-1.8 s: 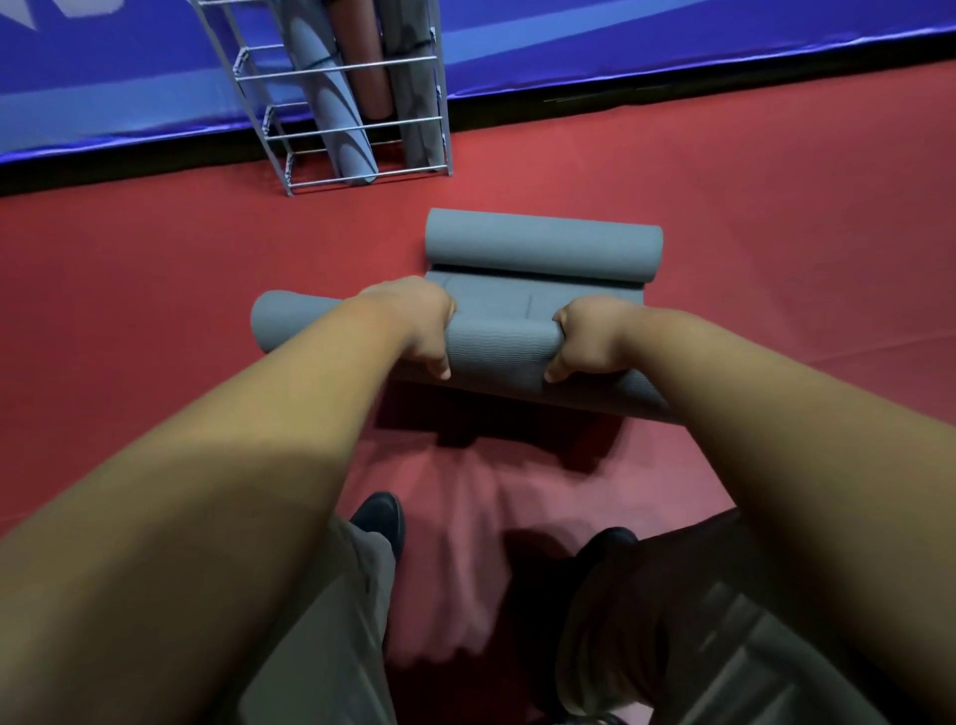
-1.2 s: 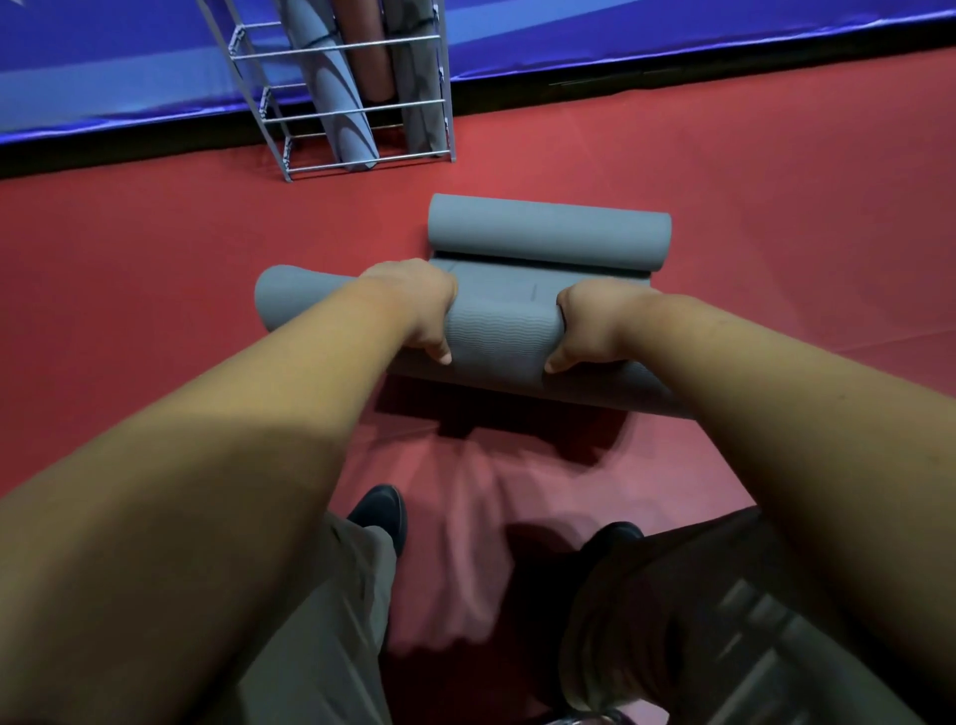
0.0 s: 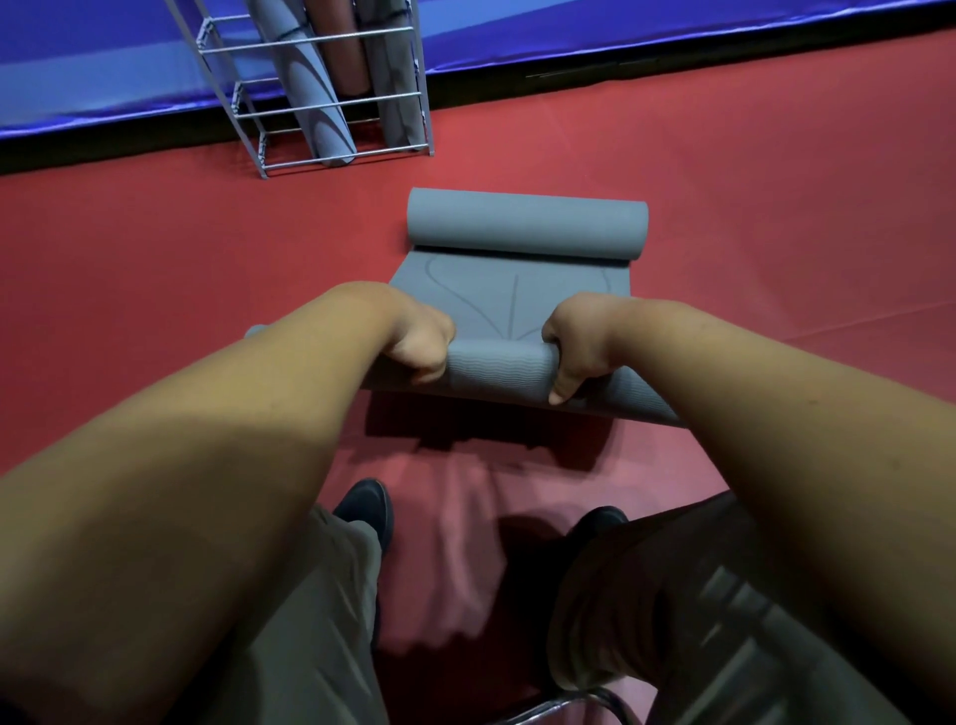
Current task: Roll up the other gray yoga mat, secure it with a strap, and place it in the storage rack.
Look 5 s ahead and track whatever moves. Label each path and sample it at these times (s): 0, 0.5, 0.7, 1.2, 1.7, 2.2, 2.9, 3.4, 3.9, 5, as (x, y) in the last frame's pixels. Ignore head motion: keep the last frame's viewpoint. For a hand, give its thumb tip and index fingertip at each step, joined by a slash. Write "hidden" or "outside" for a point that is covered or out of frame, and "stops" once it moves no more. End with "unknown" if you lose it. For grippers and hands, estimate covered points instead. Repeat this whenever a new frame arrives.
gray yoga mat: (500, 344) (499, 331) (507, 335) (505, 337) (515, 339) (518, 341) (522, 340) (525, 338) (525, 330) (532, 330)
left hand: (412, 384)/(419, 370) (439, 356)/(444, 330) (456, 357)/(458, 332) (455, 376)/(449, 352) (468, 371)/(479, 322) (466, 375)/(471, 355) (484, 377)/(491, 341) (496, 389)/(501, 321) (498, 366)/(489, 320) (508, 369)/(499, 319)
right hand: (549, 403)/(567, 360) (541, 381)/(541, 346) (553, 375)/(554, 350) (543, 405)/(552, 338) (543, 397)/(556, 356) (553, 386)/(551, 356) (541, 394)/(553, 351) (538, 384)/(550, 347) (549, 375)/(563, 333) (546, 380)/(560, 319)

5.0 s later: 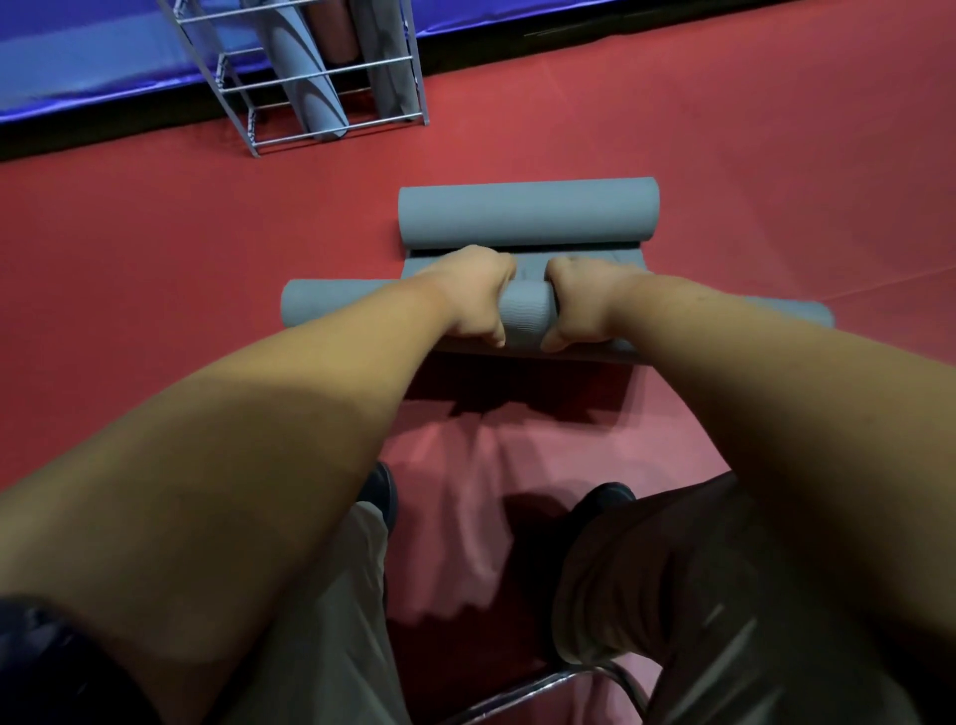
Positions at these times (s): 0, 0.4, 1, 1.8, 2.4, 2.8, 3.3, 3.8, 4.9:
left hand: (503, 346)/(493, 293) (493, 360)/(489, 279) (498, 342)/(495, 279) (482, 355)/(491, 273) (492, 366)/(496, 279) (505, 350)/(504, 291) (504, 348)/(504, 288) (506, 355)/(503, 271) (506, 349)/(492, 288)
right hand: (544, 356)/(557, 291) (544, 353)/(565, 298) (559, 352)/(570, 310) (562, 344)/(573, 299) (553, 354)/(574, 317) (553, 365)/(565, 289) (544, 356)/(562, 297) (542, 352)/(560, 311) (540, 358)/(554, 306)

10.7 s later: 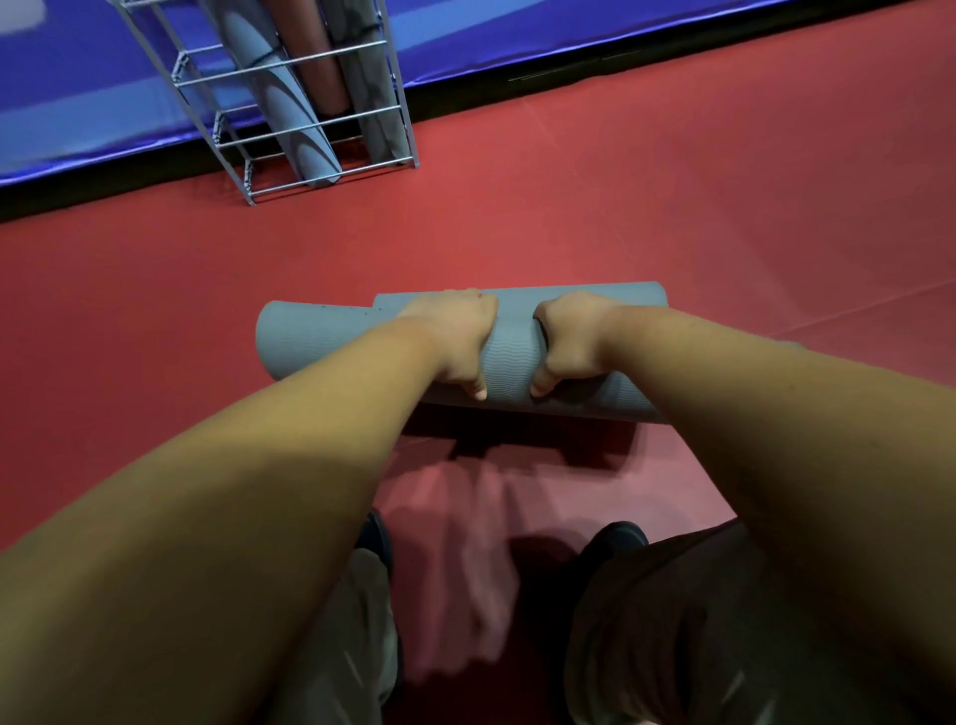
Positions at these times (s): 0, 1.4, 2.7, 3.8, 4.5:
right hand: (530, 402)/(553, 350) (534, 399)/(555, 352) (536, 410)/(545, 322) (523, 401)/(552, 350) (528, 415)/(551, 351)

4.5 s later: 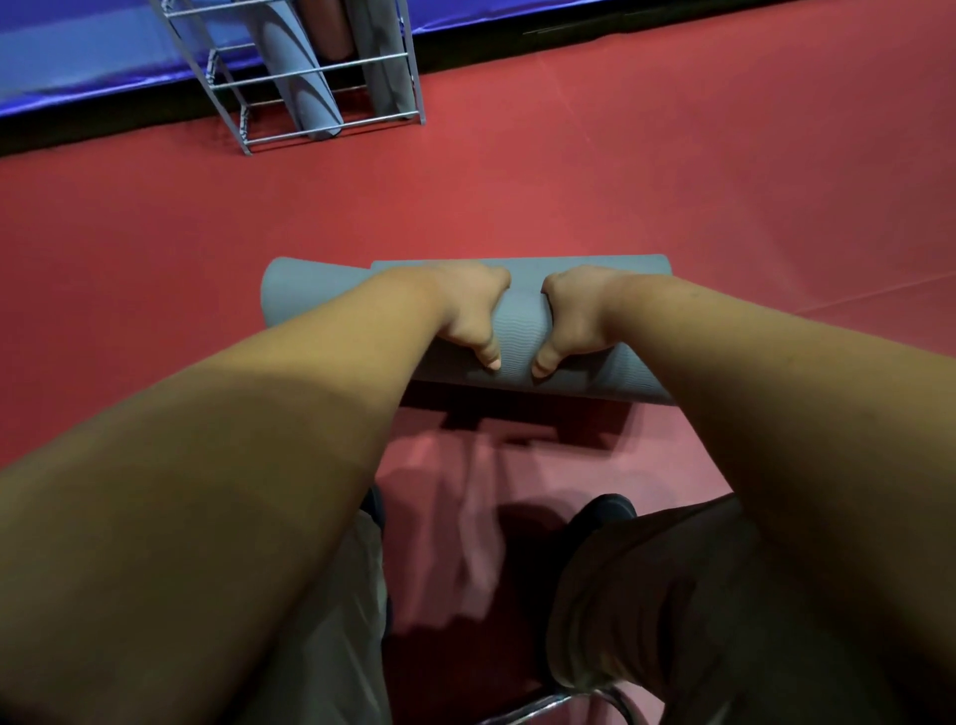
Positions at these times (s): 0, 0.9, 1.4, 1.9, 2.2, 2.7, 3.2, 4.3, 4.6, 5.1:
gray yoga mat: (520, 326) (516, 334) (514, 335) (512, 329) (514, 328) (509, 319) (507, 328) (504, 326) (511, 338) (512, 345)
left hand: (503, 370)/(492, 299) (489, 388)/(493, 300) (495, 375)/(485, 311) (495, 368)/(484, 295) (501, 368)/(473, 314) (494, 364)/(486, 276) (498, 360)/(467, 314) (489, 356)/(487, 281) (493, 368)/(478, 306) (495, 375)/(480, 306)
right hand: (529, 383)/(556, 320) (524, 378)/(552, 330) (527, 386)/(542, 320) (526, 368)/(546, 316) (520, 379)/(539, 291) (505, 356)/(553, 318) (518, 382)/(520, 286) (500, 352)/(536, 300) (513, 375)/(538, 311) (520, 374)/(539, 307)

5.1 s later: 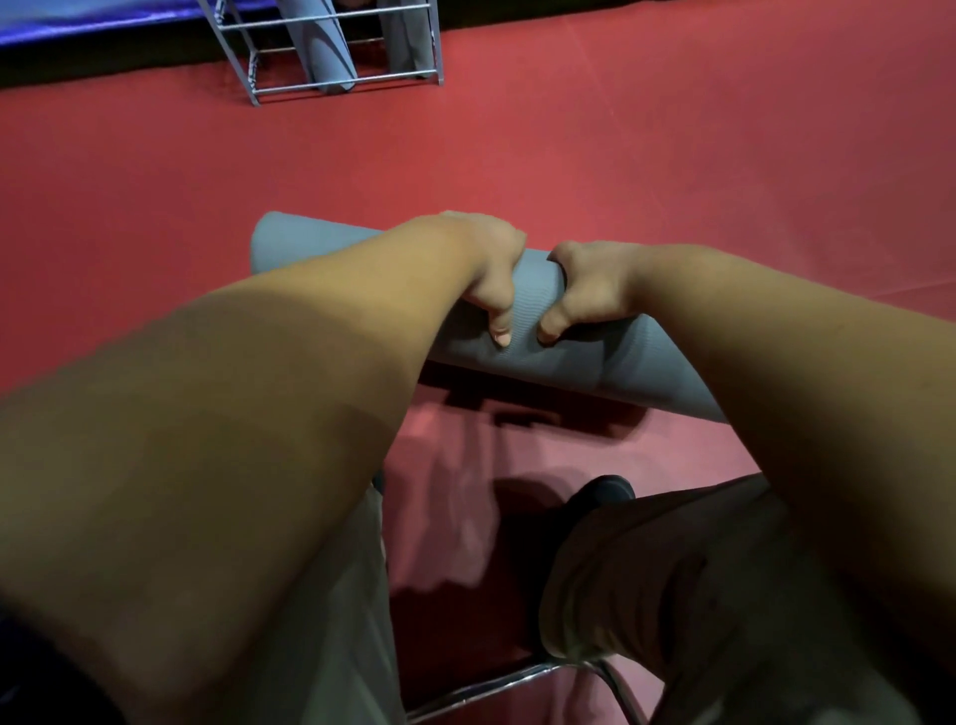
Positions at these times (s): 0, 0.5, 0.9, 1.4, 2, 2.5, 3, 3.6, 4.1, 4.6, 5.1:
left hand: (512, 345)/(500, 273) (515, 362)/(507, 271) (516, 354)/(494, 297) (501, 358)/(506, 268) (507, 348)/(496, 276) (500, 341)/(498, 272) (489, 354)/(512, 258) (494, 341)/(495, 278) (501, 347)/(495, 284) (499, 358)/(503, 265) (501, 345)/(495, 289)
right hand: (538, 346)/(559, 279) (545, 360)/(569, 311) (543, 361)/(555, 284) (541, 348)/(561, 306) (546, 359)/(562, 291) (537, 363)/(558, 274) (539, 344)/(570, 302) (541, 353)/(569, 310) (538, 350)/(553, 292) (533, 342)/(560, 300) (539, 358)/(546, 280)

